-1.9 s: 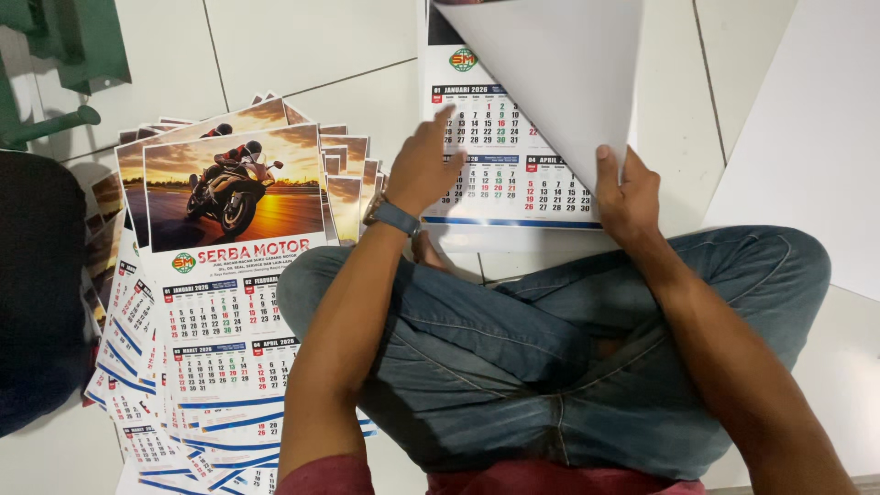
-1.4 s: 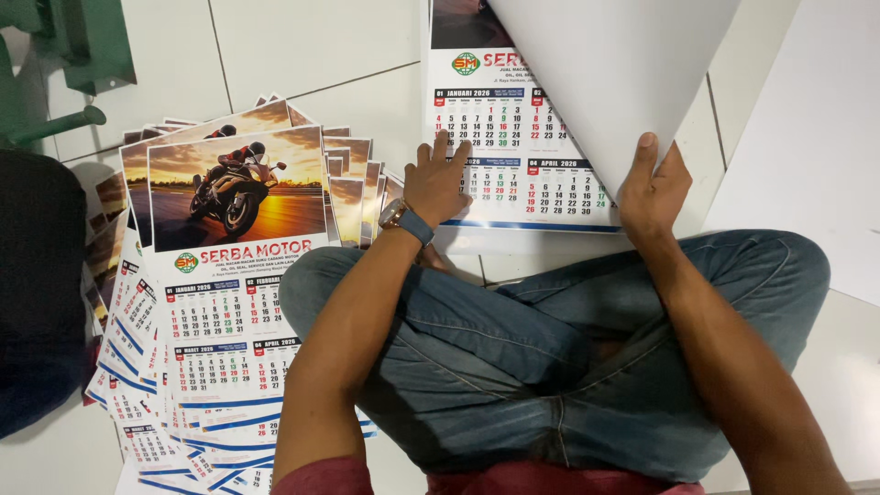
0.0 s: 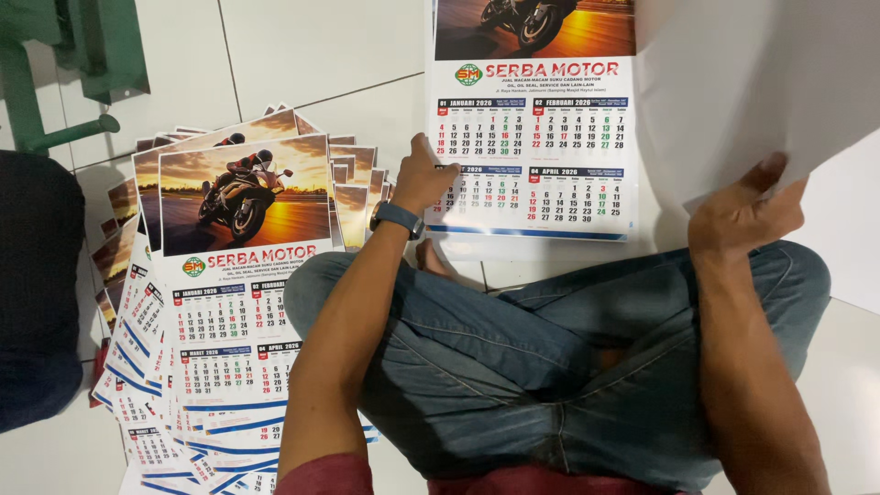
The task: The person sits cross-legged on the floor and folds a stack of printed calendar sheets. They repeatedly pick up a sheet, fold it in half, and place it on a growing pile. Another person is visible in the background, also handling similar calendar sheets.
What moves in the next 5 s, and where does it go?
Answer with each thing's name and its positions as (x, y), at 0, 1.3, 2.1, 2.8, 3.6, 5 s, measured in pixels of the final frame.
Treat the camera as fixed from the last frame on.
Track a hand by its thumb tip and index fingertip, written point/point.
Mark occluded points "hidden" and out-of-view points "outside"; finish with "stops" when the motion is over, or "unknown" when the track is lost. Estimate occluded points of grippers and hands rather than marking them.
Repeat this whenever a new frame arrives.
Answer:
motorcycle calendar sheet set: (749, 89) (226, 105) (266, 279) (250, 285) stops
motorcycle calendar sheet set: (532, 85) (532, 85) (532, 85) (532, 85) (568, 84) (530, 95)
left hand: (455, 166)/(427, 142) (151, 195)/(134, 151) (265, 246)/(230, 217) (410, 136)/(392, 120) (453, 155)/(428, 131) (456, 134)/(453, 140)
right hand: (779, 163)/(802, 139) (539, 246)/(539, 199) (538, 244)/(538, 200) (540, 238)/(533, 215) (690, 141)/(722, 106) (610, 178)/(590, 170)

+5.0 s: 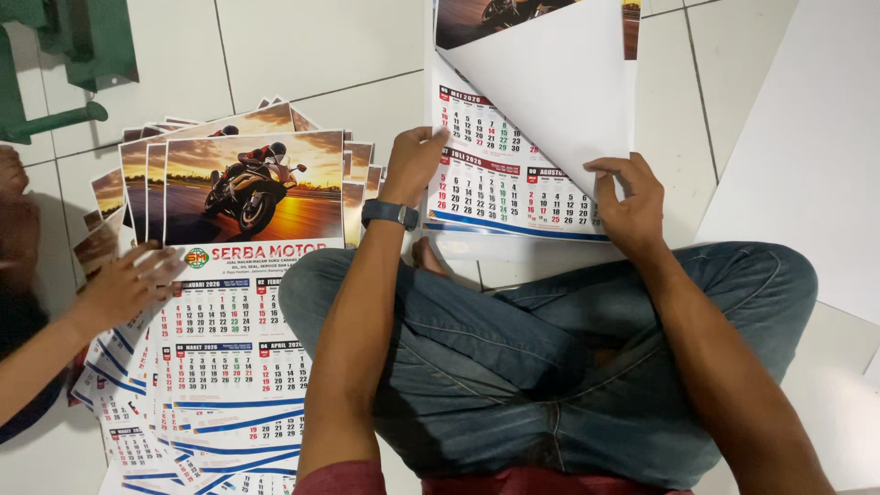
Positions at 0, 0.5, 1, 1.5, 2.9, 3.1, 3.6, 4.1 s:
motorcycle calendar sheet set: (536, 89) (530, 87) (530, 83) (530, 85) (533, 84) (537, 83) (608, 75) (671, 79)
left hand: (455, 130)/(451, 136) (441, 115)/(444, 126) (457, 159)/(426, 136) (445, 159)/(431, 141) (445, 117)/(448, 138) (430, 134)/(414, 125) (456, 183)/(432, 141) (458, 184)/(433, 139)
right hand: (606, 177)/(587, 169) (537, 218)/(534, 188) (572, 185)/(572, 159) (569, 183)/(568, 159) (546, 213)/(539, 180) (579, 182)/(576, 161) (638, 143)/(631, 148) (703, 138)/(710, 119)

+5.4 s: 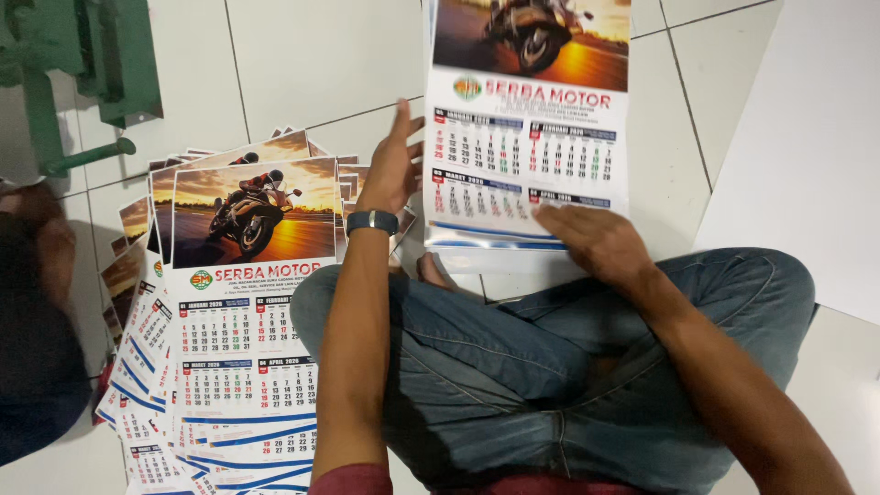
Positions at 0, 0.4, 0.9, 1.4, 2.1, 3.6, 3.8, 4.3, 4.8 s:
motorcycle calendar sheet set: (528, 99) (474, 104) (262, 269) (260, 315) (265, 302) stops
motorcycle calendar sheet set: (505, 109) (505, 109) (505, 109) (528, 143) (537, 101) stops
left hand: (403, 104)/(421, 124) (395, 157)/(383, 120) (201, 336)/(182, 322) (222, 273)/(173, 256) (458, 206)/(422, 168) (458, 159)/(433, 144) (489, 164)/(434, 138) (504, 176)/(441, 132) (495, 203)/(446, 131)
right hand: (565, 234)/(539, 218) (540, 249)/(523, 217) (534, 256)/(530, 220) (563, 212)/(554, 204) (576, 189)/(579, 184) (551, 212)/(541, 205) (549, 214)/(543, 209) (538, 233)/(534, 208) (537, 234)/(534, 209)

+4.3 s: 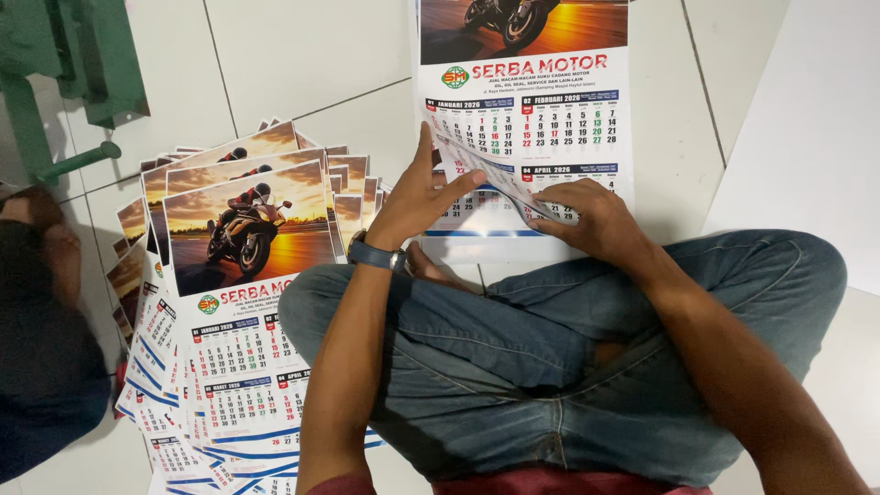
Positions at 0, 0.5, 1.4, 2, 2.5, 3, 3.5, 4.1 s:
motorcycle calendar sheet set: (524, 85) (520, 91) (546, 89) (504, 95) (519, 92) (521, 96) (557, 96) (523, 110)
left hand: (494, 169)/(428, 121) (487, 196)/(434, 118) (482, 194)/(433, 141) (454, 159)/(458, 188) (447, 175)/(454, 152) (446, 133)/(441, 143) (431, 181)/(421, 140) (435, 181)/(436, 145)
right hand: (539, 222)/(533, 196) (538, 222)/(535, 196) (620, 149)/(626, 125) (567, 198)/(548, 170) (530, 227)/(518, 191) (534, 222)/(523, 201) (630, 143)/(629, 135) (593, 163)/(600, 152)

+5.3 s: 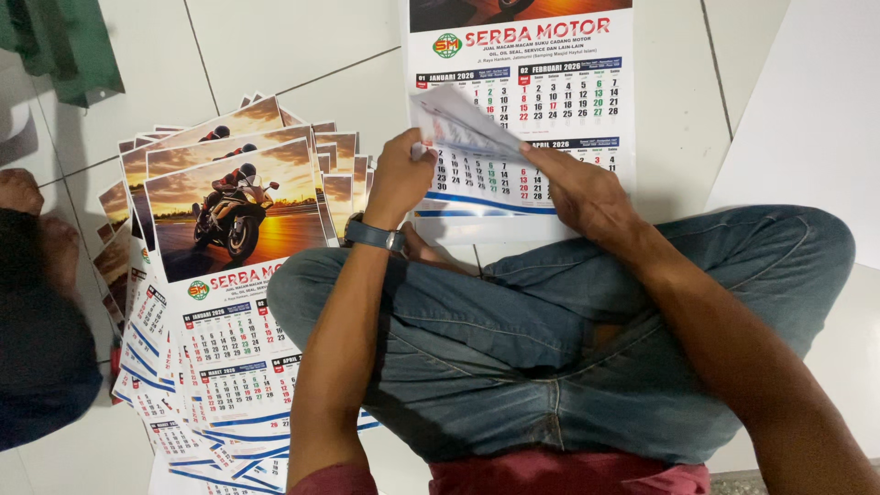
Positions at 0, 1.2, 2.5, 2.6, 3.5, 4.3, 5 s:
motorcycle calendar sheet set: (521, 58) (589, 59) (757, 37) (694, 39) (281, 51) (259, 281) (248, 295)
left hand: (431, 158)/(434, 142) (426, 174)/(416, 127) (451, 181)/(439, 148) (452, 168)/(437, 144) (218, 108)/(196, 80) (208, 333)/(155, 321) (424, 169)/(398, 140)
right hand: (548, 179)/(523, 143) (620, 118)/(612, 115) (842, 84)/(836, 90) unknown

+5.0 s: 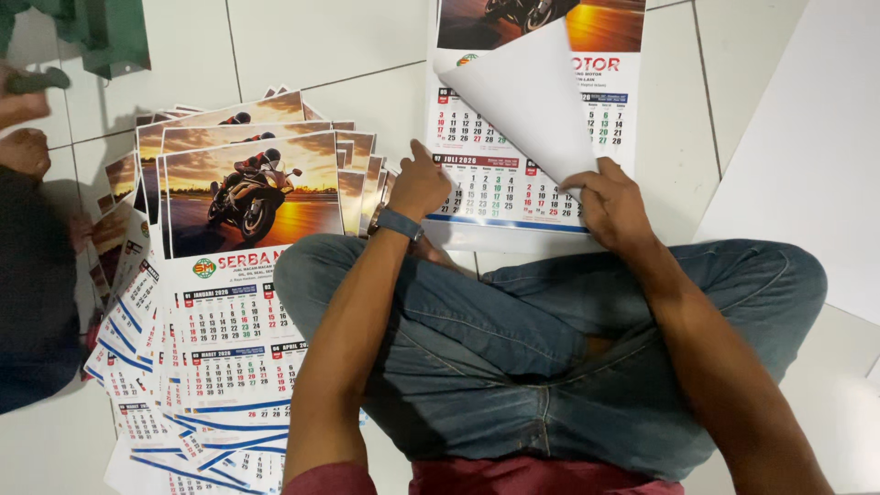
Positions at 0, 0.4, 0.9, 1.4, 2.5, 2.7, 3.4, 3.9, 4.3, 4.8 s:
left hand: (438, 171)/(415, 142) (427, 178)/(399, 131) (391, 120)/(368, 110) (419, 146)/(411, 126) (412, 136)/(412, 133) (419, 141)/(423, 139) (437, 125)/(447, 148) (434, 122)/(446, 149) (434, 118)/(441, 141) (424, 120)/(427, 161)
right hand: (589, 184)/(563, 185) (533, 226)/(529, 197) (587, 162)/(590, 149) (538, 212)/(532, 197) (541, 196)/(540, 191) (545, 198)/(542, 191) (534, 222)/(529, 193) stops

